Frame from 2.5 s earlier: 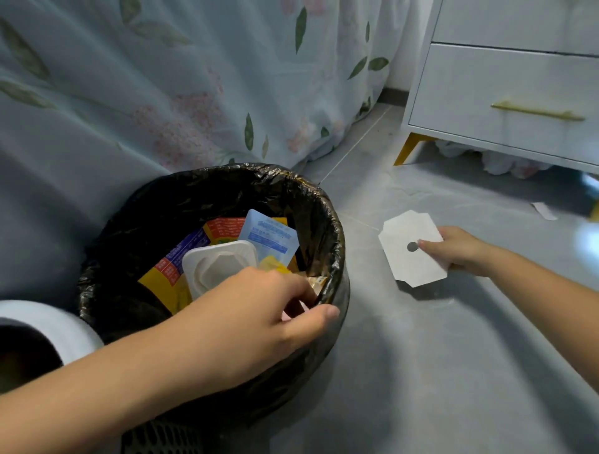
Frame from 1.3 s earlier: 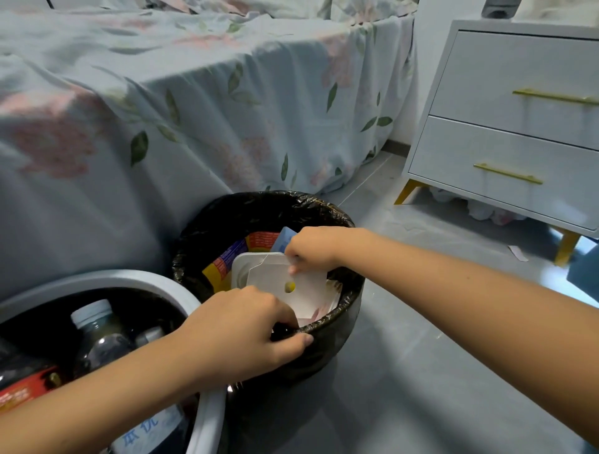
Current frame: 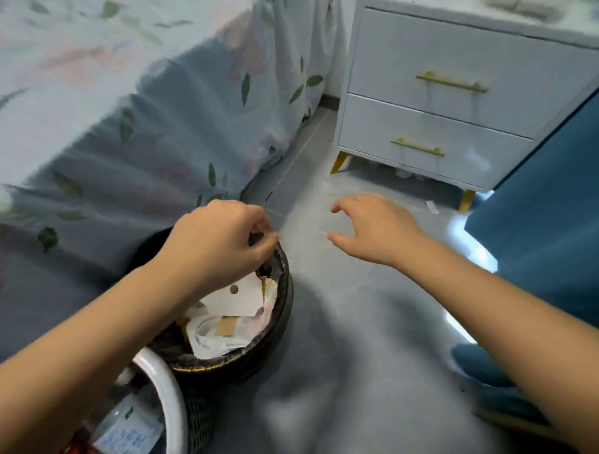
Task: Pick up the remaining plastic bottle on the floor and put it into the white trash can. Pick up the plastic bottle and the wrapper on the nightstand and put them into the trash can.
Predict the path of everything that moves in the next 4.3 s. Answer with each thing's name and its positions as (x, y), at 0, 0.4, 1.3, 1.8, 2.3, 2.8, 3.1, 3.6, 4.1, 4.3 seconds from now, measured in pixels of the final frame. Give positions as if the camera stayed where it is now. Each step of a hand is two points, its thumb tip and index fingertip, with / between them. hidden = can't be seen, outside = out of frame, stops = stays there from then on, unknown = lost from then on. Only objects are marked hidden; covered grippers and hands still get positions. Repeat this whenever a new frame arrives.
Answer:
left hand: (280, 231)/(271, 230) outside outside outside outside outside outside outside outside outside
right hand: (327, 230)/(331, 205) outside outside outside outside outside outside outside outside outside

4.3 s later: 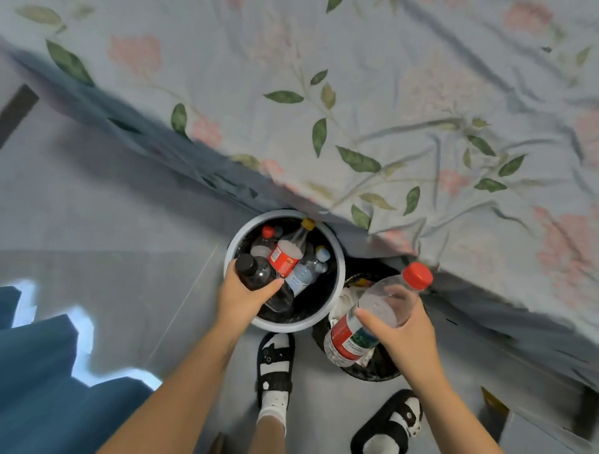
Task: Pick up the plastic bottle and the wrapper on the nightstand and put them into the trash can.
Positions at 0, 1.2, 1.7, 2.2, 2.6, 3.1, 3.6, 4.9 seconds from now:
dark bottle with black cap: (265, 283) (311, 274) (314, 288) (325, 283) stops
clear water bottle with red cap: (374, 316) (388, 334) (362, 325) (291, 284) (279, 276) (284, 273) stops
left hand: (284, 282)/(258, 261) (326, 289)/(302, 268) (299, 294)/(289, 279) (250, 289)/(246, 282) (241, 284)/(244, 286) (264, 283)/(268, 285) (459, 347)/(442, 339) outside
right hand: (357, 314)/(381, 289) (366, 342)/(386, 311) (342, 333)/(359, 303) (281, 279)/(305, 263) (263, 264)/(293, 260) (304, 272)/(313, 276) (495, 362)/(494, 350) outside

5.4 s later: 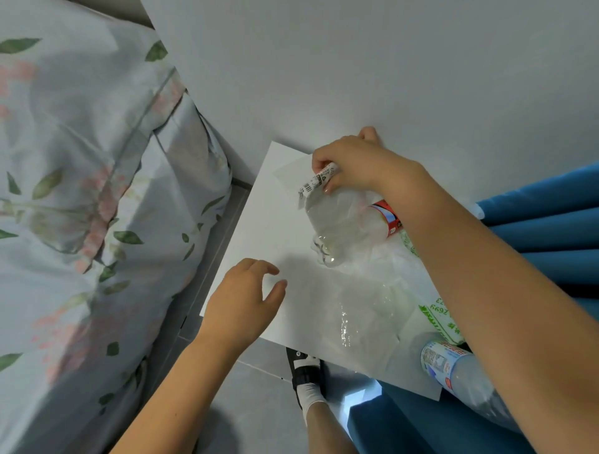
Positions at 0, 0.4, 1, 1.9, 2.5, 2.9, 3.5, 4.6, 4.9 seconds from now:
white padded wrapper: (328, 197) (334, 179) (303, 231) (128, 382) outside outside outside outside outside
left hand: (284, 274)/(278, 261) (286, 246)/(265, 219) (306, 254)/(276, 191) (113, 376)/(114, 365) outside outside outside (230, 400)/(228, 378) (280, 372)/(277, 354)
right hand: (324, 186)/(319, 172) (345, 157)/(339, 139) (322, 201)/(317, 176) (129, 378)/(151, 342) outside outside outside (272, 319)/(274, 303) (331, 322)/(360, 275)

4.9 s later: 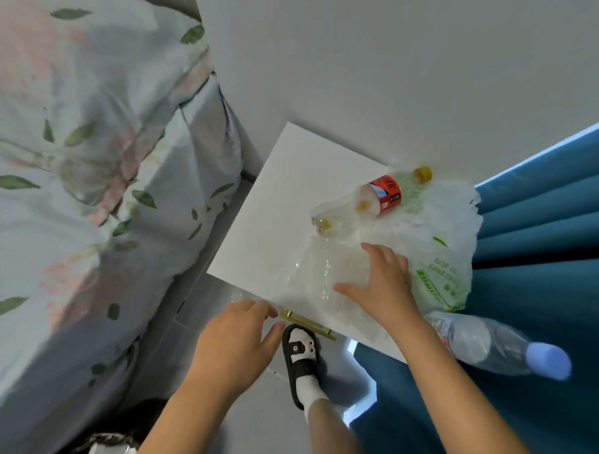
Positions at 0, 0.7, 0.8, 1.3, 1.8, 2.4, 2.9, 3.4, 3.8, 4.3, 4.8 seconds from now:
clear plastic bag: (337, 281) (321, 289) (319, 287) (316, 267) (279, 299) (266, 309) (258, 332) (201, 328) (86, 413) outside outside
left hand: (285, 312)/(282, 301) (283, 301)/(282, 296) (280, 303)/(280, 299) (304, 304)/(267, 252) (280, 285)/(276, 302) (249, 288)/(251, 291) (267, 301)/(269, 299) (200, 310)/(198, 298) (82, 409)/(72, 397) outside outside
right hand: (334, 282)/(364, 243) (321, 282)/(337, 257) (318, 276)/(335, 256) (320, 257)/(334, 249) (284, 271)/(280, 278) (278, 308)/(273, 281) (302, 299)/(268, 301) (215, 312)/(217, 307) (107, 380)/(115, 370) outside outside

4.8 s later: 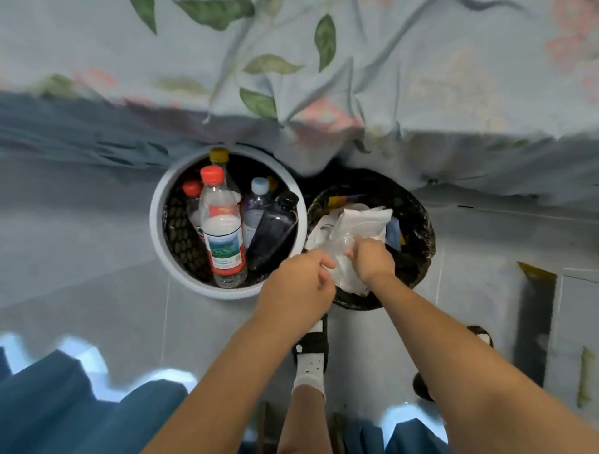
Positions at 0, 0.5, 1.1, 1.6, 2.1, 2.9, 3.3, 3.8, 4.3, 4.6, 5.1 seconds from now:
clear plastic bag: (346, 251) (349, 256) (375, 247) stops
left hand: (326, 274)/(336, 264) (337, 248)/(345, 235) (456, 254)/(457, 246) outside outside outside outside outside outside outside outside/(566, 299)
right hand: (354, 249)/(355, 248) (358, 252)/(359, 243) (441, 247)/(434, 242) outside outside outside outside outside outside outside outside

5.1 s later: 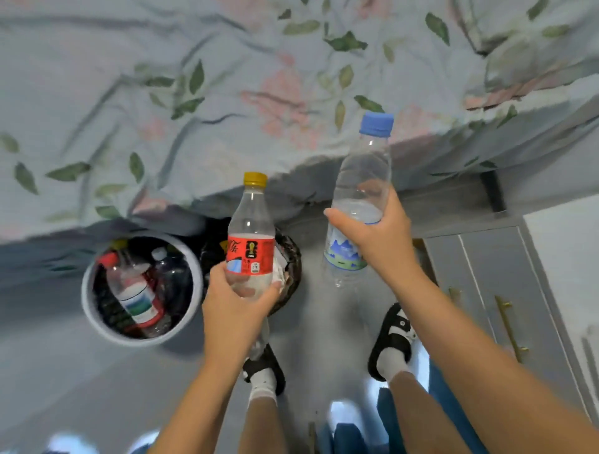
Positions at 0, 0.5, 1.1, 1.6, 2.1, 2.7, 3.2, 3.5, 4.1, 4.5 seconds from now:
cola bottle with yellow cap: (251, 257) (115, 320) (62, 316) (92, 292) (104, 281) (45, 271) stops
clear water bottle with blue cap: (358, 204) (214, 274) (160, 292) (150, 294) (148, 296) (104, 312) (78, 317) (86, 309) (117, 291) (108, 285)
left hand: (280, 283)/(250, 267) (146, 322)/(122, 323) (90, 310)/(57, 320) (114, 301)/(89, 301) (106, 302)/(94, 298) (79, 288)/(86, 280) (73, 285)/(61, 285) (85, 281)/(64, 279) (126, 274)/(102, 262) (132, 287)/(94, 283)
right hand: (327, 213)/(357, 188) (191, 294)/(197, 264) (120, 316)/(153, 275) (112, 316)/(136, 278) (117, 313)/(130, 279) (88, 331)/(90, 303) (103, 318)/(120, 294) (154, 322)/(154, 299) (176, 312)/(171, 294) (200, 305)/(193, 289)

